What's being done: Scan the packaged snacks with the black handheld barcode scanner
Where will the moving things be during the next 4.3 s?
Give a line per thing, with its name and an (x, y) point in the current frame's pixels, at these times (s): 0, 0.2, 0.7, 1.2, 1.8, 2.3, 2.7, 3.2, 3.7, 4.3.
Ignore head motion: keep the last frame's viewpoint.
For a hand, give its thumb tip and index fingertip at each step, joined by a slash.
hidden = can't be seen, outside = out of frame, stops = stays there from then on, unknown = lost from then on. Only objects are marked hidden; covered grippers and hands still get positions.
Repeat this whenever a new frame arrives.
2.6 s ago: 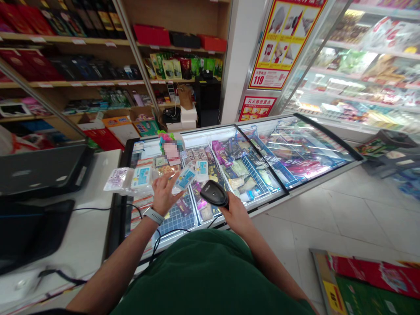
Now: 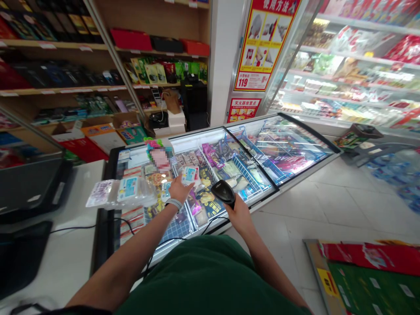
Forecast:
black handheld barcode scanner: (223, 192) (221, 193) (213, 196) (207, 200) (208, 199) (208, 199) (208, 199) (208, 199) (208, 198) (214, 196)
clear snack packet with blue label: (190, 175) (186, 179) (179, 184) (176, 186) (175, 185) (175, 185) (175, 185) (171, 185) (169, 188) (167, 190)
left hand: (193, 183)/(184, 174) (188, 187)/(180, 176) (181, 193)/(174, 178) (177, 195)/(169, 180) unknown
right hand: (227, 203)/(228, 199) (226, 203)/(226, 199) (218, 206)/(219, 202) (214, 210)/(214, 204) (215, 210)/(215, 203) (216, 209)/(215, 203) (216, 209)/(215, 203) (215, 209)/(215, 203) (215, 209)/(216, 203) (219, 207)/(220, 202)

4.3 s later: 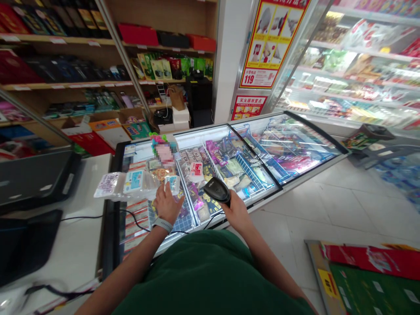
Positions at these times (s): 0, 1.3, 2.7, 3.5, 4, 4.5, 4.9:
black handheld barcode scanner: (217, 192) (224, 191) (206, 196) (207, 196) stops
clear snack packet with red label: (196, 171) (196, 172) (175, 181) (175, 181) (175, 181) (173, 181) (169, 184)
left hand: (182, 195)/(168, 182) (198, 179)/(190, 172) (175, 191)/(168, 176) (175, 191)/(167, 177) (174, 192)/(167, 178) (174, 191)/(165, 178) (173, 190)/(163, 183)
right hand: (222, 202)/(223, 197) (228, 202)/(229, 197) (214, 207)/(213, 200) stops

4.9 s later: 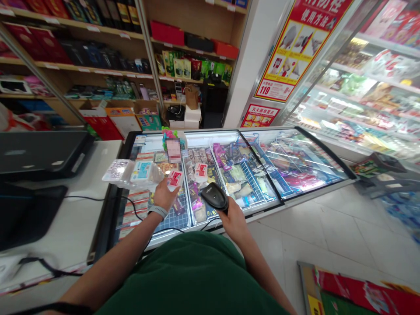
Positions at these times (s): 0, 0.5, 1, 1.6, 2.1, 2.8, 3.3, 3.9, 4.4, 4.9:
black handheld barcode scanner: (215, 197) (216, 196) (222, 196) (231, 198) (228, 197) (224, 198) (223, 198) (219, 198) stops
clear snack packet with red label: (201, 171) (201, 171) (201, 171) (204, 171) (203, 170) (200, 174) (194, 178) (188, 179) stops
left hand: (178, 186)/(170, 178) (180, 191)/(167, 177) (194, 186)/(186, 173) (210, 179)/(197, 171) (205, 177)/(197, 172) (198, 184)/(194, 171) (194, 187)/(189, 171) (188, 190)/(182, 174) stops
right hand: (222, 209)/(220, 203) (222, 208)/(222, 203) (227, 208)/(228, 203) (235, 211)/(236, 205) (232, 210)/(233, 205) (230, 210)/(231, 204) (228, 210)/(229, 206) (224, 211)/(225, 206) stops

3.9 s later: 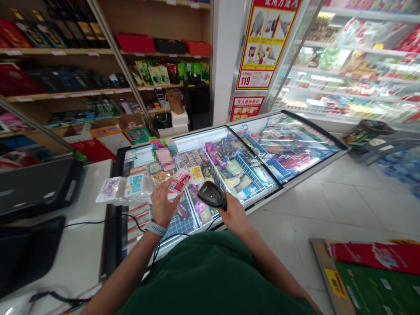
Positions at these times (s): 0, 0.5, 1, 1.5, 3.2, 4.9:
black handheld barcode scanner: (212, 195) (210, 196) (210, 196) (209, 195) (210, 195) (222, 193)
clear snack packet with red label: (180, 183) (178, 183) (178, 183) (177, 183) (170, 186) (170, 186)
left hand: (182, 193)/(173, 179) (180, 194)/(171, 180) (180, 194)/(170, 181) (179, 194)/(168, 180) (169, 207)/(164, 210) (204, 177)/(192, 175)
right hand: (219, 206)/(219, 201) (218, 207)/(218, 202) (217, 206)/(217, 202) (217, 206)/(217, 201) (217, 205)/(217, 200) (229, 203)/(229, 199)

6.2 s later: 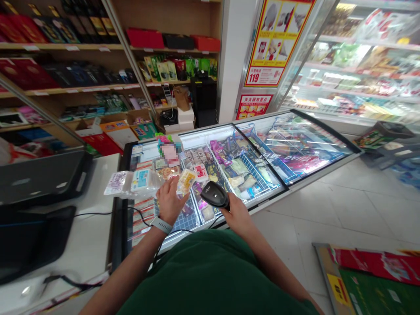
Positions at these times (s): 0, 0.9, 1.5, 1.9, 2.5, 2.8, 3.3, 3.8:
clear snack packet with yellow label: (186, 181) (180, 185) (179, 184) (177, 185) (173, 181) (173, 180) (172, 181) (170, 178)
left hand: (187, 192)/(178, 177) (182, 195)/(172, 180) (181, 195)/(172, 179) (181, 195)/(170, 180) (179, 187)/(164, 179) (178, 187)/(164, 180) (179, 190)/(166, 178) (192, 192)/(185, 182)

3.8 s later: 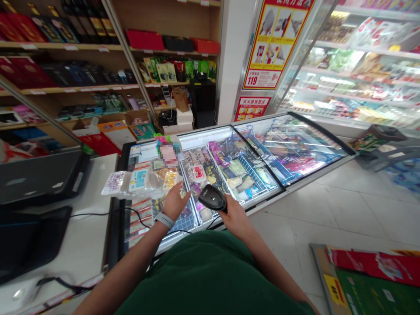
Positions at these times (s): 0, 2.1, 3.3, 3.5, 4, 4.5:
black handheld barcode scanner: (213, 198) (224, 195) (200, 204) stops
clear snack packet with red label: (198, 173) (198, 178) (176, 188) stops
left hand: (190, 192)/(184, 182) (204, 187)/(196, 179) (179, 198)/(170, 183) stops
right hand: (220, 209)/(221, 204) (230, 206)/(231, 201) (212, 214)/(209, 209) stops

